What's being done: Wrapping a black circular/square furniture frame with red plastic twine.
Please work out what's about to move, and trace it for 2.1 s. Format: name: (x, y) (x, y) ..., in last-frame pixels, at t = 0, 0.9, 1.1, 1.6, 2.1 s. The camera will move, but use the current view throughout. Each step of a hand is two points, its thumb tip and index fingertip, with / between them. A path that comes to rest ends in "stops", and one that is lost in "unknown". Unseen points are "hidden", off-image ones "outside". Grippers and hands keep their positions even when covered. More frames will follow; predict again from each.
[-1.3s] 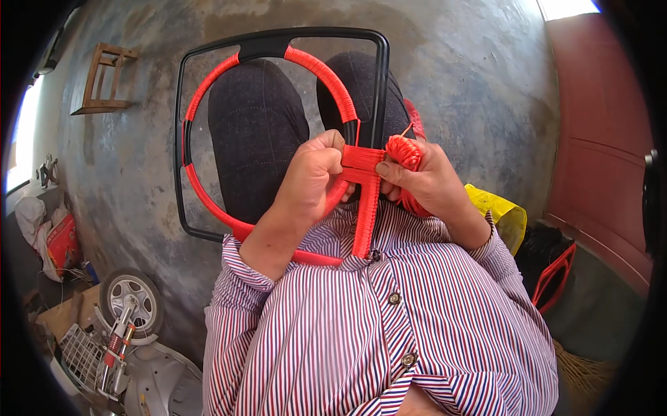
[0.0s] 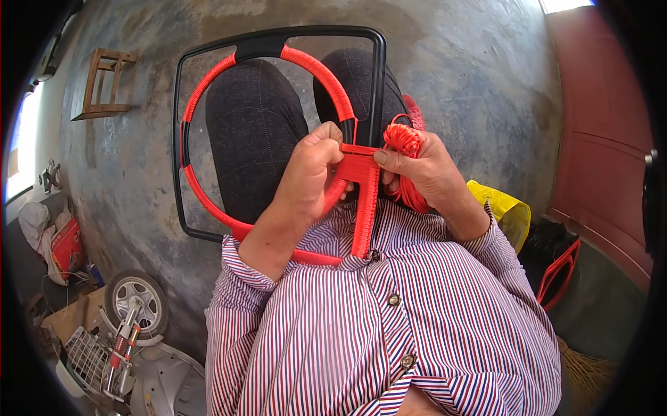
bundle of red plastic twine: (405, 158) (408, 156) (413, 159) (462, 127) (361, 106)
left hand: (337, 152)/(340, 147) (343, 142)/(336, 148) (344, 143)/(339, 145) (338, 135)/(342, 128) (327, 134)/(328, 113)
right hand: (377, 154)/(384, 160) (380, 150)/(385, 156) (385, 154)/(390, 161) (458, 100)/(454, 87) (369, 109)/(374, 78)

